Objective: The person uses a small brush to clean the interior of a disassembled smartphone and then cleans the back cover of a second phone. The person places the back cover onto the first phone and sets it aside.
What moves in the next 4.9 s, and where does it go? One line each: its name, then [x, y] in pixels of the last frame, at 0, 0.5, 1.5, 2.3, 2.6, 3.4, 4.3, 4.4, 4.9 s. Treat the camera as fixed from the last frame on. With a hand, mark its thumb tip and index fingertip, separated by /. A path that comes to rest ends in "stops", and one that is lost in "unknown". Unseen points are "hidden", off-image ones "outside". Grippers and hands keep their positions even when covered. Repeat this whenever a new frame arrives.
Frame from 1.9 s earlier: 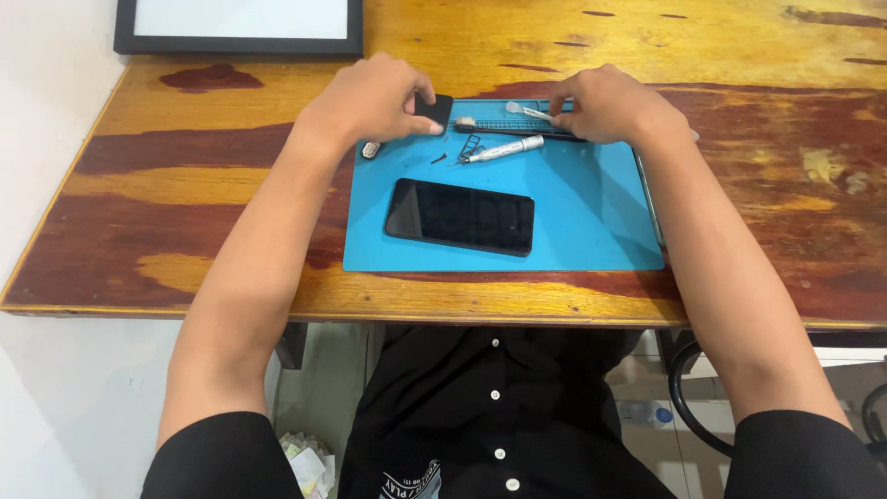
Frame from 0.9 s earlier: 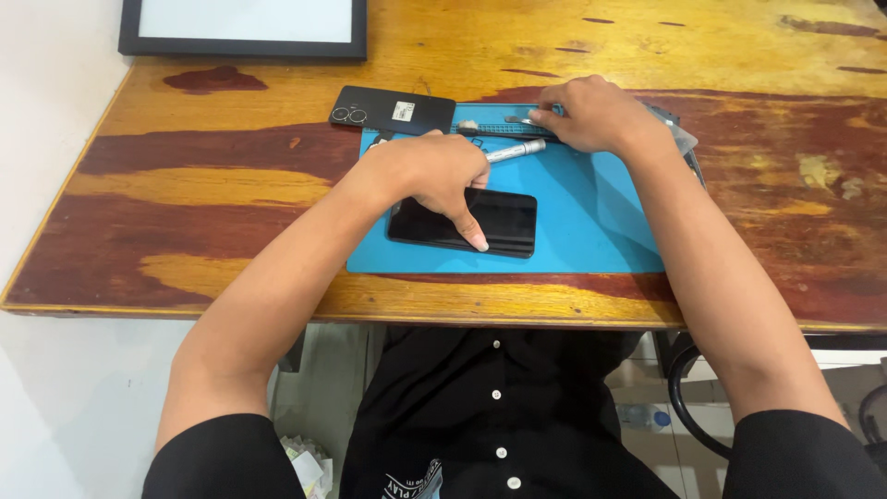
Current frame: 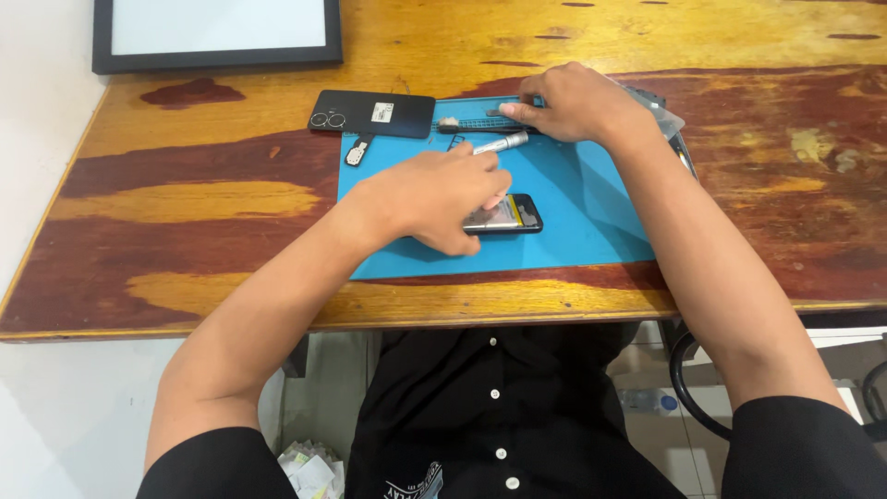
black smartphone body: [474, 216] [465, 219] [462, 226] stops
black phone back cover with white sticker: [373, 114] [373, 114] [373, 114] [373, 114] [375, 112] [430, 142] [458, 223] [459, 221] [467, 216]
flat metal pry tool: [502, 114] [498, 111] [498, 111] [505, 111] [545, 118] stops
clear plastic bag: [657, 112] [657, 112] [657, 112] [657, 112] [610, 107] [590, 83] stops
left hand: [469, 241]/[481, 202] [469, 255]/[487, 193] [472, 268]/[493, 193] [392, 85]/[368, 96] [368, 141]/[358, 74] [421, 115]/[426, 106] [446, 259]/[455, 188] [452, 254]/[455, 189] [464, 253]/[457, 190]
right hand: [503, 110]/[521, 98] [502, 109]/[526, 100] [502, 115]/[533, 104] [514, 105]/[529, 98] [558, 68]/[567, 66] [592, 79]/[611, 73] stops

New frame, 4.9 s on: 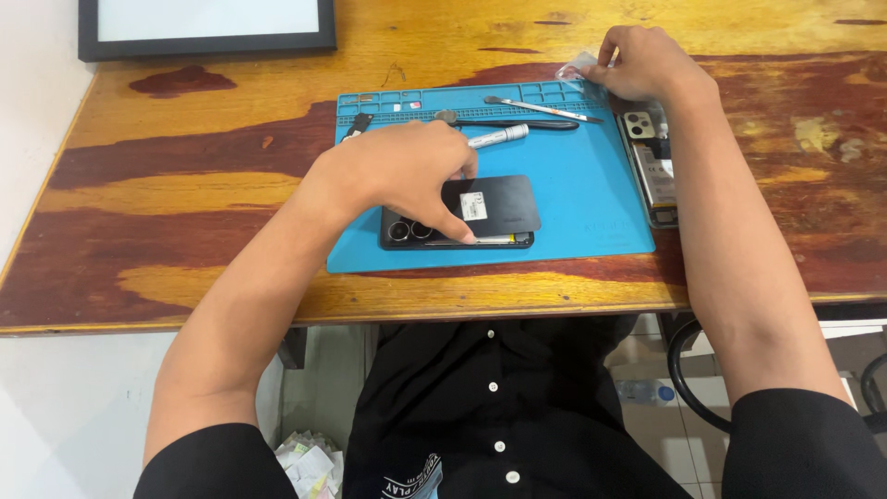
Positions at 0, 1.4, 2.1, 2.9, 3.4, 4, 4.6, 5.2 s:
black smartphone body: [459, 236] [459, 236] [448, 224] [442, 218] [427, 212] [429, 211] [428, 215] [440, 220]
black phone back cover with white sticker: [463, 209] [455, 217] [451, 220] [446, 214] [433, 212] [435, 211] [434, 213] [442, 217]
clear plastic bag: [586, 73] [612, 92] stops
left hand: [461, 247]/[453, 182] [452, 257]/[453, 191] [411, 269]/[435, 190] [386, 262]/[426, 194] [383, 256]/[411, 182] [383, 257]/[410, 180] [383, 256]/[406, 189] [383, 262]/[418, 192]
right hand: [588, 74]/[608, 62] [576, 43]/[600, 37] [505, 258]/[477, 188] [464, 256]/[443, 197] [433, 259]/[416, 224] [437, 257]/[416, 207] [437, 260]/[424, 222] [441, 267]/[424, 225]

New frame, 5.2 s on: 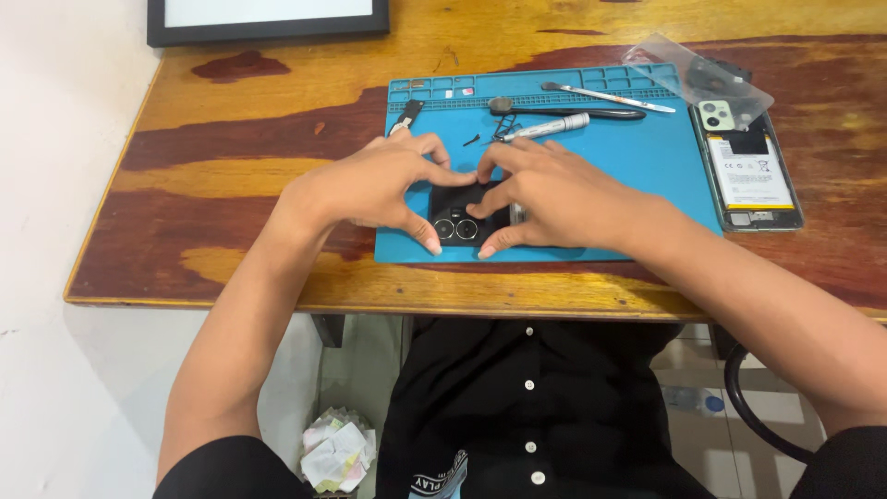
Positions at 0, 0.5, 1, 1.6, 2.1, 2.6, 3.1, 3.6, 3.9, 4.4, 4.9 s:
left hand: [433, 256]/[472, 184] [433, 254]/[475, 181] [478, 253]/[457, 200] [478, 248]/[479, 188] [480, 251]/[482, 202] [471, 252]/[476, 209] [469, 249]/[474, 200] [469, 254]/[468, 206] [469, 253]/[471, 202] [467, 262]/[483, 179] [486, 257]/[486, 192]
right hand: [494, 264]/[476, 219] [533, 254]/[490, 213] [535, 256]/[492, 211] [533, 254]/[521, 189] [530, 259]/[520, 197] [512, 254]/[520, 201] [492, 247]/[524, 209] [576, 259]/[570, 195] [578, 263]/[609, 209] [578, 259]/[583, 190] [562, 263]/[518, 186]

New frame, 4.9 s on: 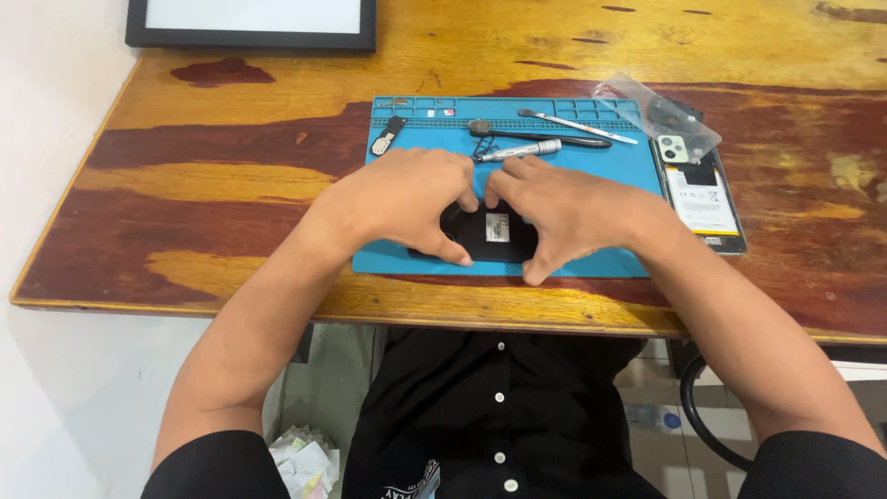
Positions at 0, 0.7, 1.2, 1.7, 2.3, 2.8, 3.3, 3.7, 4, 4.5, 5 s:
black smartphone body: [482, 234] [483, 235] [486, 233] [482, 241] [474, 213] [323, 122] [308, 77] [340, 45] [452, 100] [466, 114] [438, 185]
black phone back cover with white sticker: [482, 229] [483, 229] [486, 229] [484, 237] [482, 204] [323, 116] [307, 74] [338, 43] [449, 100] [463, 121] [452, 167]
left hand: [462, 269]/[463, 207] [502, 275]/[494, 198] [513, 277]/[497, 190] [511, 278]/[485, 198] [492, 244]/[475, 159] [357, 115]/[290, 94] [323, 39]/[293, 34] [320, 7]/outside [446, 69]/[473, 50] [452, 157]/[499, 94] [474, 202]/[466, 116]
right hand: [534, 276]/[494, 203] [536, 148]/[536, 137] [512, 163]/[530, 144] [514, 167]/[527, 137] [530, 156]/[536, 128] [523, 164]/[533, 145] [527, 164]/[535, 145] [514, 165]/[522, 142] [467, 179]/[484, 110] [494, 170]/[489, 135] [494, 162]/[476, 135]

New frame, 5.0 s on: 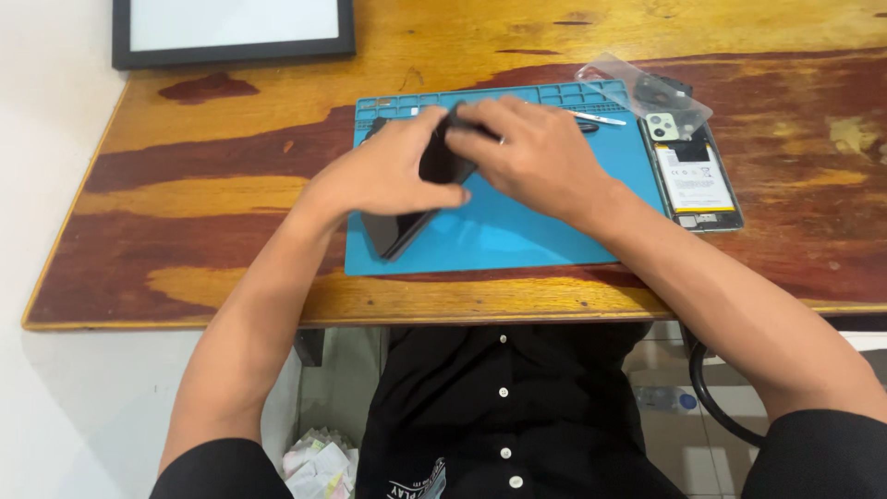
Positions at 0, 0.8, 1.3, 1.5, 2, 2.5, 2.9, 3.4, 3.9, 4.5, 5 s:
black smartphone body: [424, 183] [313, 134] [311, 141] [310, 142] [317, 149] stops
left hand: [461, 197]/[448, 111] [347, 113]/[262, 83] [347, 104]/[279, 99] [336, 101]/[291, 83] [352, 104]/[308, 93] [337, 106]/[300, 67] [351, 135]/[335, 85] [354, 97]/[344, 87] [350, 98]/[342, 95] [421, 149]/[418, 127] [430, 155]/[428, 150]
right hand: [477, 155]/[455, 130] [487, 149]/[479, 79] [485, 155]/[476, 80] [486, 156]/[477, 82] [485, 155]/[478, 82] [490, 145]/[485, 79] [493, 144]/[501, 122] [510, 135]/[519, 116] [510, 139]/[520, 123] [504, 148]/[514, 128] [504, 148]/[513, 130]

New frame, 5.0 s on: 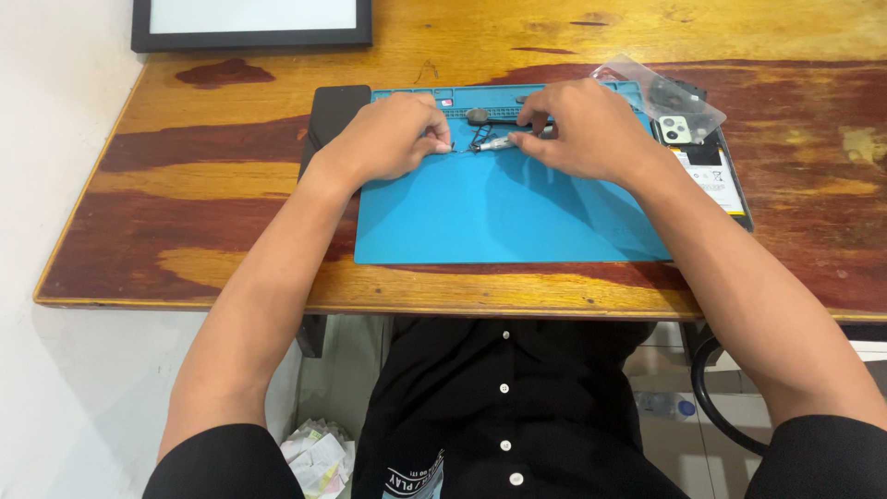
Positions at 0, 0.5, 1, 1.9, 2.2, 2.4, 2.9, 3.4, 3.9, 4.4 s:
flat metal pry tool: [523, 100] [523, 100] [523, 100] [523, 100] [523, 100] [523, 100] [562, 107] [563, 61] [478, 83] [475, 79]
tiny black phone part: [449, 147] [429, 93] [475, 122] [483, 129] [485, 119] [480, 110] [474, 122] [466, 99] [457, 76] [448, 52]
left hand: [442, 147]/[441, 141] [428, 97]/[418, 98] [472, 130]/[463, 123] [478, 133]/[469, 121] [479, 120]/[472, 111] [478, 114]/[471, 108] [470, 127]/[461, 125] [485, 116]/[492, 111] [435, 59]/[445, 61] [434, 54]/[443, 51]
right hand: [516, 143]/[526, 125] [516, 143]/[525, 121] [498, 130]/[493, 117] [491, 127]/[492, 131] [496, 124]/[493, 124] [541, 79]/[537, 77] [574, 102]/[572, 88] [571, 67]/[571, 55] [510, 117]/[476, 68] [522, 123]/[477, 72]

